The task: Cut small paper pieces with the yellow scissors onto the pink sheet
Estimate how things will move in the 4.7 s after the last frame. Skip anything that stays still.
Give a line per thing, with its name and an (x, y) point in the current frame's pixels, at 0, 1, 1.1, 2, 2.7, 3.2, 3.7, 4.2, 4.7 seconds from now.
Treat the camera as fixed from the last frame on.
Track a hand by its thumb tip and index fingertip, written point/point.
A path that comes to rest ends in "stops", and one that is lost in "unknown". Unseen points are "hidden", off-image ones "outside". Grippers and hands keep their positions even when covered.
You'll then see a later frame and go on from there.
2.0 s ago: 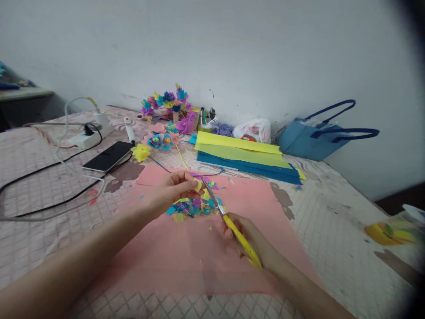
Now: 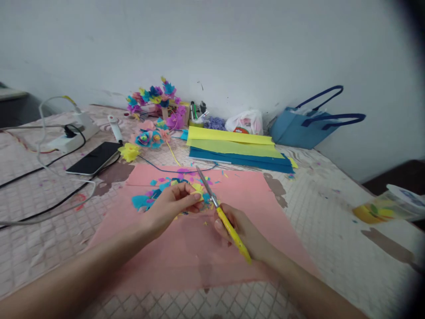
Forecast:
yellow and red scissors: (221, 214) (222, 217) (222, 214) (231, 200) (228, 204) (226, 204) (223, 213) (222, 216) (222, 216)
small yellow paper piece: (199, 191) (195, 187) (195, 188) (211, 216) (209, 222) (209, 208) (194, 185) stops
left hand: (202, 195)/(196, 198) (197, 187)/(191, 191) (199, 189)/(192, 193) (210, 219)/(215, 208) (214, 221)/(211, 220) (210, 208)/(202, 212) (197, 185)/(190, 190) stops
right hand: (209, 227)/(219, 225) (219, 230)/(223, 229) (217, 227)/(224, 228) (216, 220)/(219, 213) (211, 220)/(219, 216) (217, 211)/(219, 216) (210, 222)/(225, 225) stops

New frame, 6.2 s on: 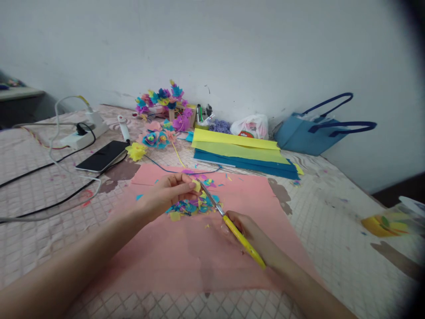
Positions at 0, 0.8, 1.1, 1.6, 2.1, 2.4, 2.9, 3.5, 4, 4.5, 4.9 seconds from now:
yellow and red scissors: (226, 220) (227, 220) (226, 217) (229, 215) (225, 220) (225, 220) (224, 220) (224, 220) (227, 214) (232, 207) (244, 198)
small yellow paper piece: (197, 186) (196, 187) (197, 187) (200, 190) (197, 184) (198, 185) (198, 185) (197, 185) (191, 176) hidden hidden
left hand: (199, 184)/(192, 187) (197, 186)/(192, 189) (199, 186)/(192, 189) (202, 193)/(197, 192) (201, 188)/(193, 188) (201, 187)/(195, 189) (201, 187)/(194, 190) (201, 188)/(195, 190) (193, 179)/(186, 181) (179, 178)/(180, 178) (192, 185)/(186, 194)
right hand: (226, 232)/(233, 232) (227, 231)/(233, 233) (221, 230)/(232, 232) (219, 223)/(232, 230) (217, 229)/(227, 232) (216, 231)/(227, 232) (216, 230)/(226, 233) (217, 230)/(227, 232) (221, 226)/(228, 230) (223, 213)/(233, 223) (243, 191)/(237, 209)

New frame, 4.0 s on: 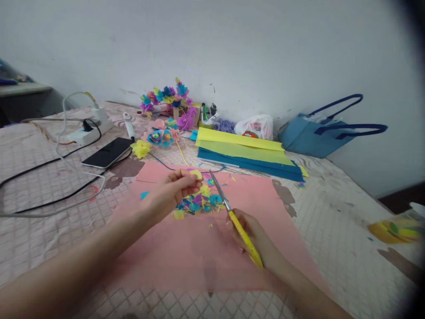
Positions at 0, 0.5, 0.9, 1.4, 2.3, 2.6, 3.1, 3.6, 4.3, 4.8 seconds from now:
yellow and red scissors: (232, 214) (237, 208) (249, 198) (247, 198) (239, 202) (242, 201) (243, 201) (243, 201) (244, 202) (241, 204)
small yellow paper piece: hidden hidden hidden hidden (209, 191) (217, 204) (223, 215) (224, 215) (225, 219) (228, 219)
left hand: (198, 178)/(191, 179) (184, 176)/(184, 177) (197, 184)/(191, 192) (206, 196)/(211, 198) (211, 186)/(206, 191) (221, 199)/(214, 202) (221, 198)/(218, 205) (225, 217)/(220, 208) (221, 223)/(227, 218) (231, 221)/(223, 220)
right hand: (225, 226)/(233, 230) (228, 213)/(237, 224) (248, 191)/(242, 209) (246, 192)/(239, 210) (235, 204)/(232, 217) (225, 211)/(230, 213) (229, 216)/(235, 210) (231, 209)/(234, 213) (231, 219)/(236, 215) (229, 222)/(232, 216)

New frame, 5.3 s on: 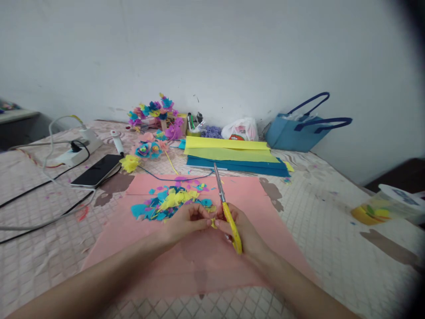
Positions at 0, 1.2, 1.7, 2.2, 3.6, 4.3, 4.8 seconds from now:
left hand: (217, 223)/(208, 223) (217, 218)/(211, 216) (218, 222)/(212, 214) (218, 220)/(210, 224) stops

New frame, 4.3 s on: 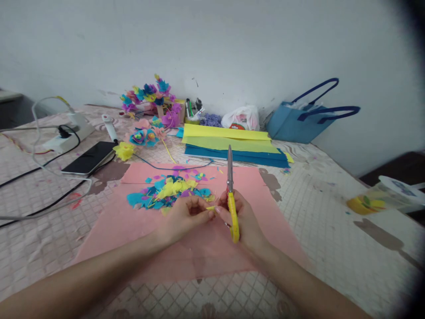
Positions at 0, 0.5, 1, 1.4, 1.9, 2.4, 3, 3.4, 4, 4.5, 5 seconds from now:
left hand: (217, 212)/(211, 215) (217, 208)/(211, 214) (218, 210)/(212, 217) (219, 221)/(213, 222) (217, 212)/(210, 217) (217, 211)/(208, 216) (216, 211)/(207, 217) (213, 208)/(205, 215) (213, 213)/(208, 217) (213, 207)/(209, 214) (214, 209)/(210, 215)

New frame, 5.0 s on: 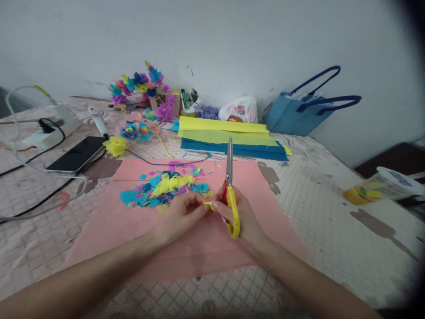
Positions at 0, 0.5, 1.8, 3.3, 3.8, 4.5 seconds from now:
yellow and red scissors: (230, 189) (231, 189) (226, 190) (227, 191) (219, 198) (213, 208)
small yellow paper piece: (210, 206) (212, 206) (208, 199) (207, 201) (193, 176) (186, 169)
left hand: (213, 205)/(208, 211) (210, 203)/(208, 210) (207, 199)/(203, 206) (211, 201)/(205, 204) (193, 176)/(189, 181) (187, 167)/(183, 173)
right hand: (211, 203)/(219, 200) (214, 200)/(219, 199) (210, 205)/(218, 200) (212, 206)/(218, 200) (212, 208)/(214, 212) (200, 222)/(211, 223)

